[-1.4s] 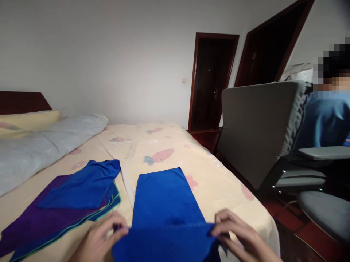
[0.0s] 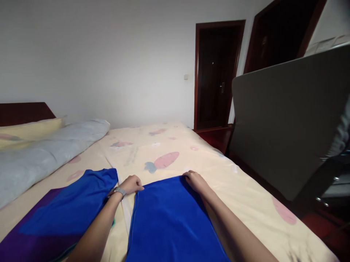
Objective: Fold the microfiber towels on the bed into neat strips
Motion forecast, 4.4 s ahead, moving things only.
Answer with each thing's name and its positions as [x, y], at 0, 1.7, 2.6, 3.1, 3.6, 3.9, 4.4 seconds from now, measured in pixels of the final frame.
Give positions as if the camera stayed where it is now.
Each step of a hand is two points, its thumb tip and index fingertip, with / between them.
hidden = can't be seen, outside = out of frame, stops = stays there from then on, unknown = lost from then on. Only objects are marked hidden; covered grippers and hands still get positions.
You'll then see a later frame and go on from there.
blue microfiber towel: [172, 220] [171, 220] [168, 227] [169, 233] [168, 214] [168, 226] [169, 219]
left hand: [144, 188]/[140, 189] [144, 180]/[144, 181] outside outside [165, 247]/[171, 225] [151, 261]/[147, 227] [171, 261]/[173, 231]
right hand: [187, 177]/[182, 177] [189, 172]/[189, 173] outside/[221, 258] outside [171, 244]/[167, 221] [191, 240]/[190, 216] [172, 253]/[169, 226]

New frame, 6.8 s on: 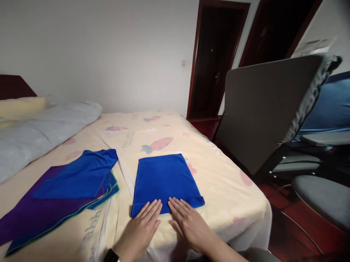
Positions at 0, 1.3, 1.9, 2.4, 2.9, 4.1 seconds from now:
left hand: [160, 222]/[166, 205] [138, 211]/[144, 207] [138, 193]/[136, 190] [137, 199]/[137, 196] [152, 209]/[162, 197] [138, 210]/[150, 199]
right hand: [171, 223]/[165, 204] [196, 200]/[187, 195] [194, 186]/[191, 182] [196, 188]/[194, 184] [170, 209]/[164, 194] [191, 198]/[184, 185]

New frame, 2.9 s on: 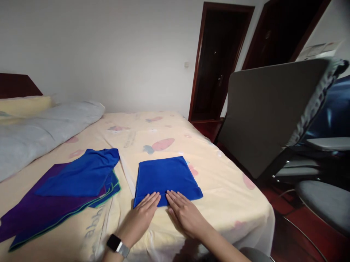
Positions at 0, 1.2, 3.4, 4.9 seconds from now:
left hand: [153, 209]/[163, 198] [139, 210]/[151, 199] [137, 186]/[136, 186] [161, 197]/[167, 189]
right hand: [171, 210]/[166, 195] [193, 200]/[186, 186] [194, 178]/[192, 178] [166, 195]/[160, 185]

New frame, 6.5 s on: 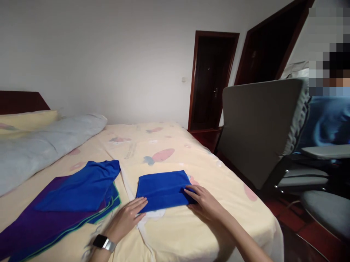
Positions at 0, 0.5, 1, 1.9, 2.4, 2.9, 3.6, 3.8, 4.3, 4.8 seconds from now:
blue microfiber towel: [165, 191] [164, 183] [165, 196] [165, 197] [166, 193] [166, 197] [167, 194] [167, 196] [165, 197] [163, 186]
left hand: [144, 212]/[149, 201] [140, 189]/[139, 183] unknown
right hand: [190, 204]/[183, 190] [189, 184]/[188, 178] [194, 190]/[193, 188] [183, 209]/[175, 197] [171, 211]/[165, 196] [192, 205]/[185, 193] [171, 210]/[164, 198] [182, 206]/[176, 194] [191, 206]/[183, 193] [186, 178]/[186, 174]

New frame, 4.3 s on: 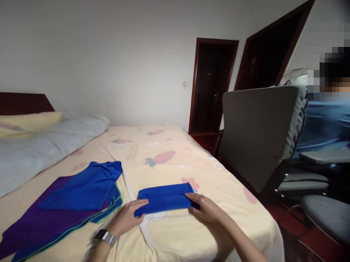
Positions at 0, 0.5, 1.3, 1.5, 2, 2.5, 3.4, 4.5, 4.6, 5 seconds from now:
blue microfiber towel: [166, 198] [164, 188] [165, 187] [165, 188] [165, 187] [166, 188] [165, 187] [173, 198] [175, 199] [180, 198]
left hand: [144, 213]/[150, 201] [142, 188]/[141, 184] [146, 197]/[150, 189] [149, 197]/[152, 188] [154, 196]/[158, 184] [149, 195]/[152, 187] [145, 195]/[151, 186] [150, 201]/[151, 189] [150, 203]/[151, 190] [151, 205]/[154, 194]
right hand: [192, 208]/[184, 194] [187, 180]/[187, 176] [186, 190]/[181, 182] [184, 190]/[179, 181] [175, 192]/[170, 181] [186, 188]/[181, 180] [186, 190]/[181, 180] [199, 194]/[200, 196] [200, 195]/[200, 195] [208, 192]/[213, 193]

